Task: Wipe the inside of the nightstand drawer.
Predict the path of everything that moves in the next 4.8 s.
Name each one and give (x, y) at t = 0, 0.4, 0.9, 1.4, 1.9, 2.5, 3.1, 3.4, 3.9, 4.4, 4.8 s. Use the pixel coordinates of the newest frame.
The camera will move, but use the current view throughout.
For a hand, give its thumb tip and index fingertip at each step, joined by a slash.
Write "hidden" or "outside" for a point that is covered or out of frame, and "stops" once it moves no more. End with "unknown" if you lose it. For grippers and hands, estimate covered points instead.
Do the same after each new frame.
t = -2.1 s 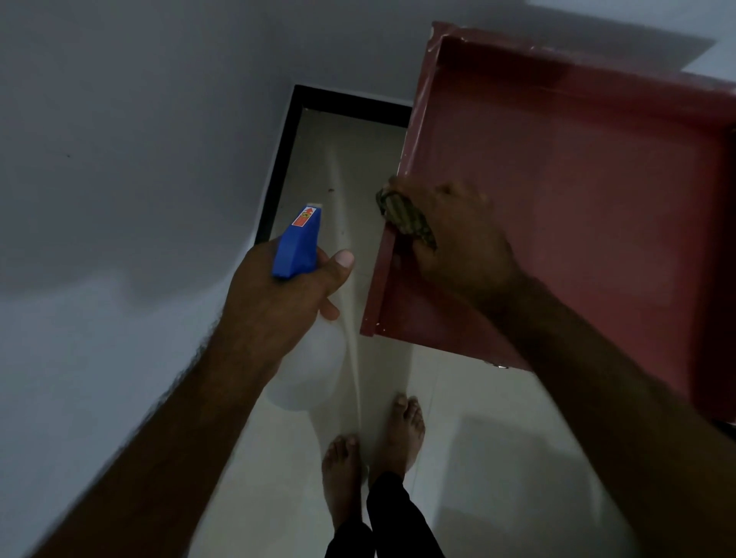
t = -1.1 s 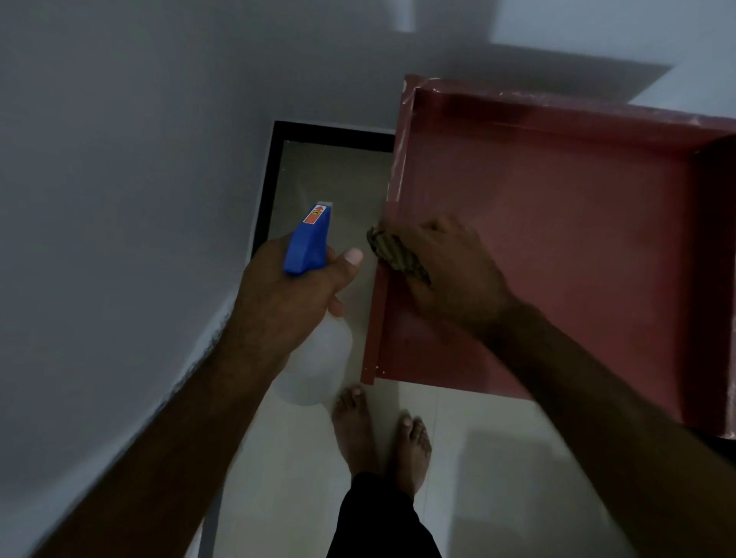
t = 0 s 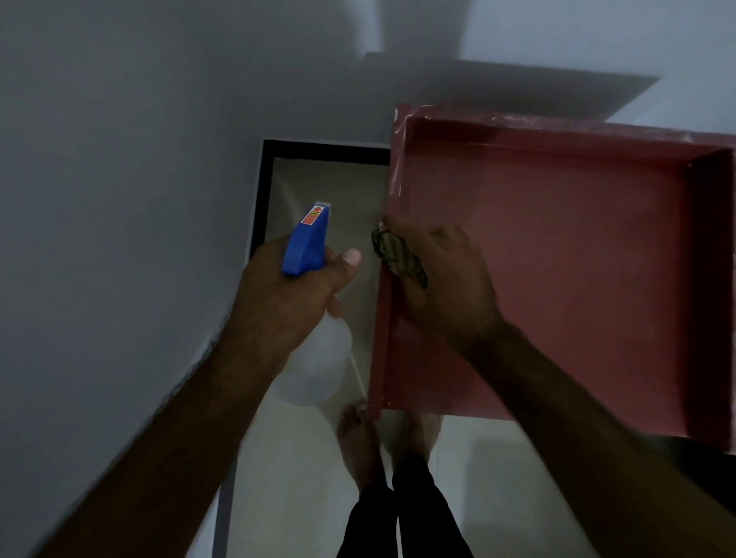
spray bottle with blue nozzle: (309, 313) (317, 294) (324, 268) (327, 251) (328, 244) (333, 232) (344, 216) (353, 210) (398, 206) (452, 207) (484, 203)
checkered cloth: (398, 254) (401, 221) (400, 185) (399, 150) (403, 124) (405, 104) (422, 121) (434, 121) (495, 124) (501, 131) (517, 131)
left hand: (353, 249)/(336, 269) (359, 230)/(342, 251) (365, 205)/(348, 228) (368, 187)/(349, 211) (367, 182)/(349, 207) (374, 172)/(356, 195) (392, 158)/(370, 180) (406, 151)/(383, 176) (463, 143)/(432, 169) (523, 142)/(490, 165) (554, 142)/(519, 167)
right hand: (407, 260)/(396, 209) (410, 232)/(397, 184) (414, 197)/(399, 142) (408, 164)/(401, 104) (411, 136)/(410, 77) (420, 124)/(425, 57) (429, 141)/(434, 95) (438, 146)/(443, 103) (504, 151)/(506, 117) (506, 158)/(511, 116) (520, 154)/(525, 121)

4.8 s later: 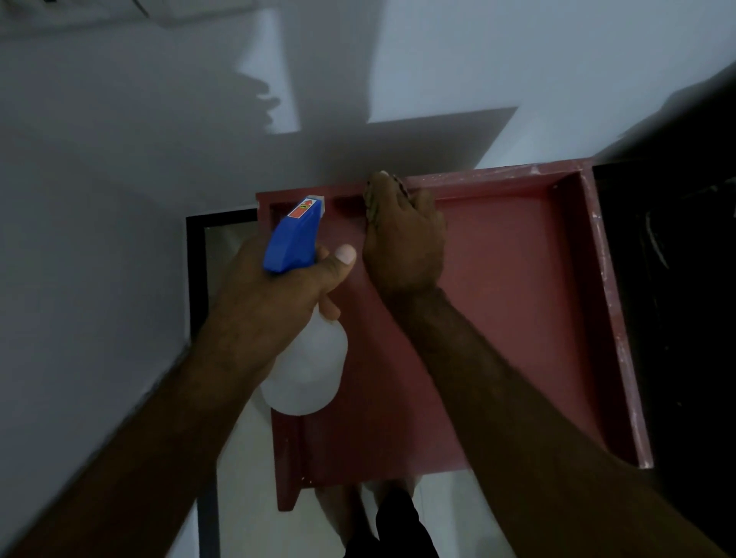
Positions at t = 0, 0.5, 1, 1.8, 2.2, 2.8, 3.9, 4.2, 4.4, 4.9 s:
spray bottle with blue nozzle: (299, 315) (331, 314) (346, 302) (389, 288) (401, 285) (420, 275) (462, 269) (472, 269) stops
checkered cloth: (374, 199) (392, 197) (438, 192) (474, 191) (483, 190) (483, 189) (528, 185) (555, 177) (605, 177) (610, 164)
left hand: (351, 247)/(333, 269) (378, 249)/(362, 273) (396, 239)/(379, 255) (446, 233)/(419, 251) (459, 231)/(428, 248) (479, 222)/(446, 238) (526, 218)/(484, 236) (535, 219)/(494, 239) (532, 222)/(495, 243) (530, 224)/(498, 236)
right hand: (383, 219)/(378, 190) (404, 217)/(402, 182) (443, 211)/(443, 183) (477, 210)/(479, 178) (487, 206)/(489, 175) (496, 202)/(500, 169) (538, 194)/(539, 178) (554, 189)/(572, 153) (596, 182)/(634, 143) (605, 178)/(608, 139)

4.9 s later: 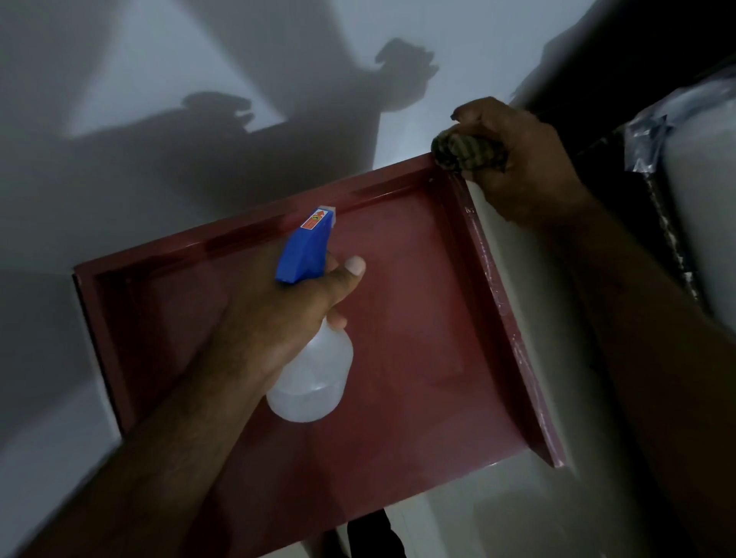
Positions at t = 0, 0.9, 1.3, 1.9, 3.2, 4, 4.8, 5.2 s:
spray bottle with blue nozzle: (307, 323) (331, 343) (339, 374) (354, 418) (347, 533) outside outside outside
checkered cloth: (467, 151) (475, 185) (489, 220) (493, 234) (534, 338) (535, 352) (563, 424) (573, 453)
left hand: (362, 256)/(335, 274) (389, 278)/(362, 291) (399, 309)/(369, 322) (419, 356)/(381, 364) (424, 479)/(376, 469) (479, 532)/(426, 507) outside outside
right hand: (466, 167)/(458, 123) (475, 203)/(467, 159) (487, 233)/(480, 196) (495, 252)/(487, 207) (538, 358)/(528, 310) (533, 369)/(530, 322) (577, 442)/(559, 390) (590, 468)/(572, 421)

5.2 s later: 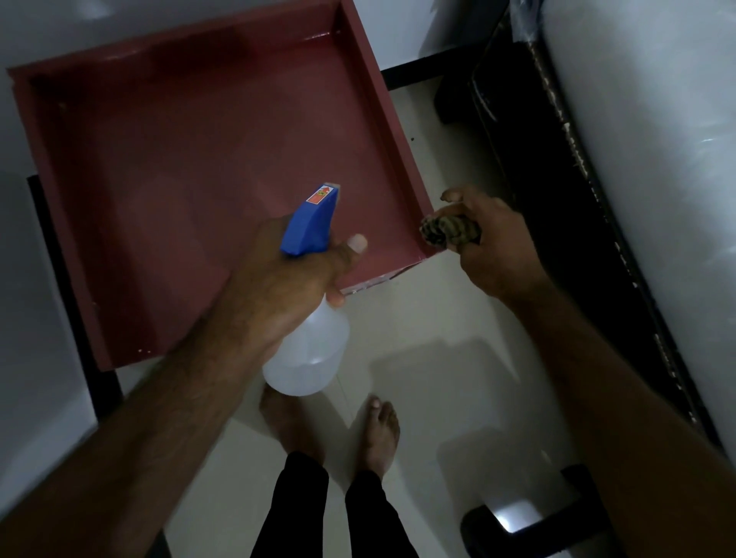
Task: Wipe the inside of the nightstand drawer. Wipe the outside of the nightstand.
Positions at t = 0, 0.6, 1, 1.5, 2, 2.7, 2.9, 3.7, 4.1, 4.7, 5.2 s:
spray bottle with blue nozzle: (306, 298) (330, 319) (341, 335) (298, 391) outside (236, 550) (222, 513) (179, 464) (178, 460) (196, 450) (169, 464)
checkered cloth: (450, 230) (456, 244) (461, 258) (429, 345) (363, 430) (329, 418) (312, 397) (271, 381) (273, 375) (263, 380) (162, 394)
left hand: (364, 237)/(327, 259) (387, 259)/(349, 283) (393, 277)/(364, 297) (343, 329)/(323, 350) (246, 501)/(240, 506) (236, 498)/(238, 504) (220, 471)/(222, 475) (171, 439)/(173, 446) (171, 435)/(171, 445) (193, 423)/(192, 432) (165, 438)/(166, 444)
right hand: (465, 243)/(445, 198) (468, 256)/(453, 210) (465, 275)/(465, 229) (421, 336)/(450, 302) (374, 423)/(355, 388) (327, 415)/(338, 380) (307, 395)/(323, 363) (262, 386)/(279, 349) (268, 377)/(280, 348) (250, 381)/(267, 349) (158, 403)/(166, 375)

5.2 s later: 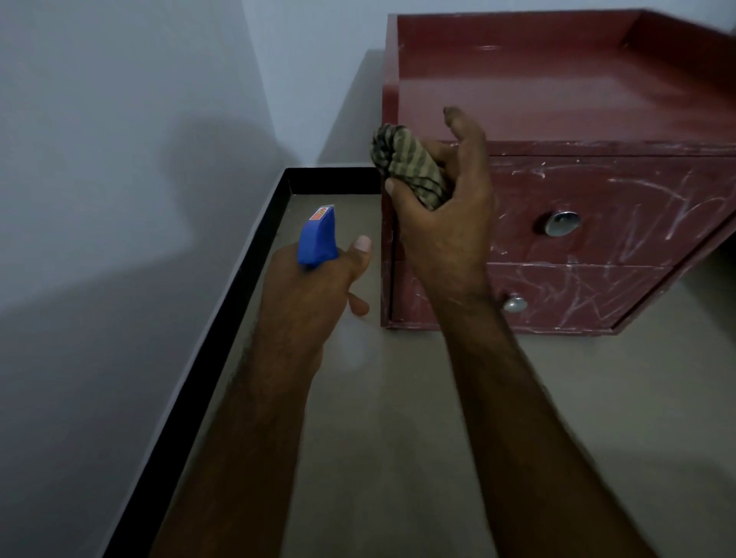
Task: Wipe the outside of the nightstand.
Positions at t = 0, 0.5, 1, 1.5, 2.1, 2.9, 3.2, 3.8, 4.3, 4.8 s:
spray bottle with blue nozzle: (331, 308) (312, 313) (314, 316) (339, 328) (396, 330) (363, 313) (361, 308) (406, 296) (421, 312) (440, 298)
checkered cloth: (411, 167) (387, 180) (393, 170) (454, 161) (496, 159) (429, 101) (455, 137) (511, 264) (515, 228) (499, 182)
left hand: (369, 239)/(351, 269) (346, 243)/(333, 265) (348, 245)/(334, 269) (376, 259)/(364, 286) (439, 256)/(421, 286) (405, 226)/(386, 263) (406, 221)/(385, 256) (451, 213)/(436, 225) (467, 238)/(437, 270) (487, 230)/(463, 259)
right hand: (397, 178)/(448, 119) (390, 187)/(402, 136) (389, 180)/(415, 133) (434, 163)/(484, 128) (479, 153)/(539, 124) (438, 125)/(419, 51) (467, 156)/(438, 84) (501, 257)/(494, 219) (506, 220)/(535, 180) (497, 212)/(509, 169)

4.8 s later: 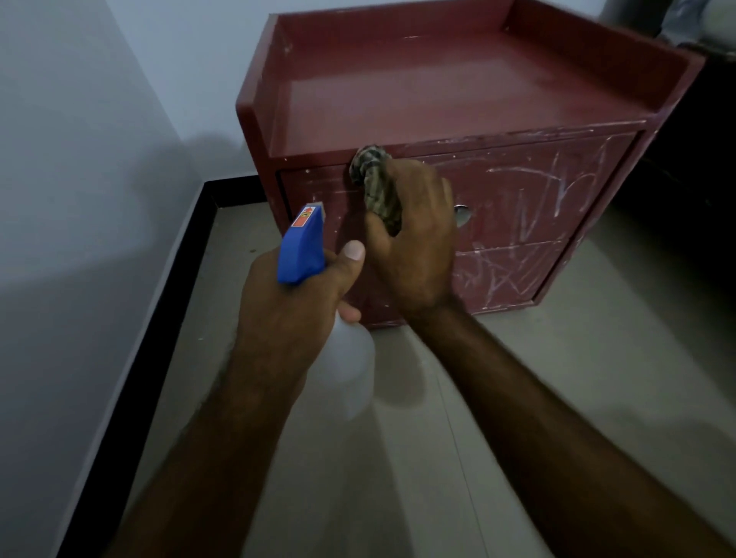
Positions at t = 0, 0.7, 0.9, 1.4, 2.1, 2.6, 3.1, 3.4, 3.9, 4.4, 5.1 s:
spray bottle with blue nozzle: (321, 319) (373, 317) (385, 314) (408, 305) (450, 303) (522, 291) (546, 277) (553, 283) (532, 315) (533, 341) (519, 345)
checkered cloth: (377, 186) (470, 171) (482, 172) (534, 166) (562, 162) (601, 161) (697, 113) (663, 167) (635, 197) (616, 217) (594, 252)
left hand: (355, 244)/(343, 274) (413, 243)/(398, 275) (423, 243)/(408, 275) (451, 235)/(435, 267) (499, 236)/(484, 265) (582, 223)/(562, 252) (618, 208)/(578, 249) (626, 216)/(588, 251) (606, 256)/(557, 292) (604, 283)/(556, 313) (585, 299)/(538, 322)
right hand: (381, 217)/(385, 173) (457, 170)/(491, 139) (486, 164)/(525, 130) (523, 162)/(571, 127) (550, 163)/(608, 125) (590, 162)/(643, 125) (680, 113)/outside (646, 161)/(709, 130) (624, 199)/(675, 163) (607, 218)/(653, 189) (589, 253)/(633, 232)

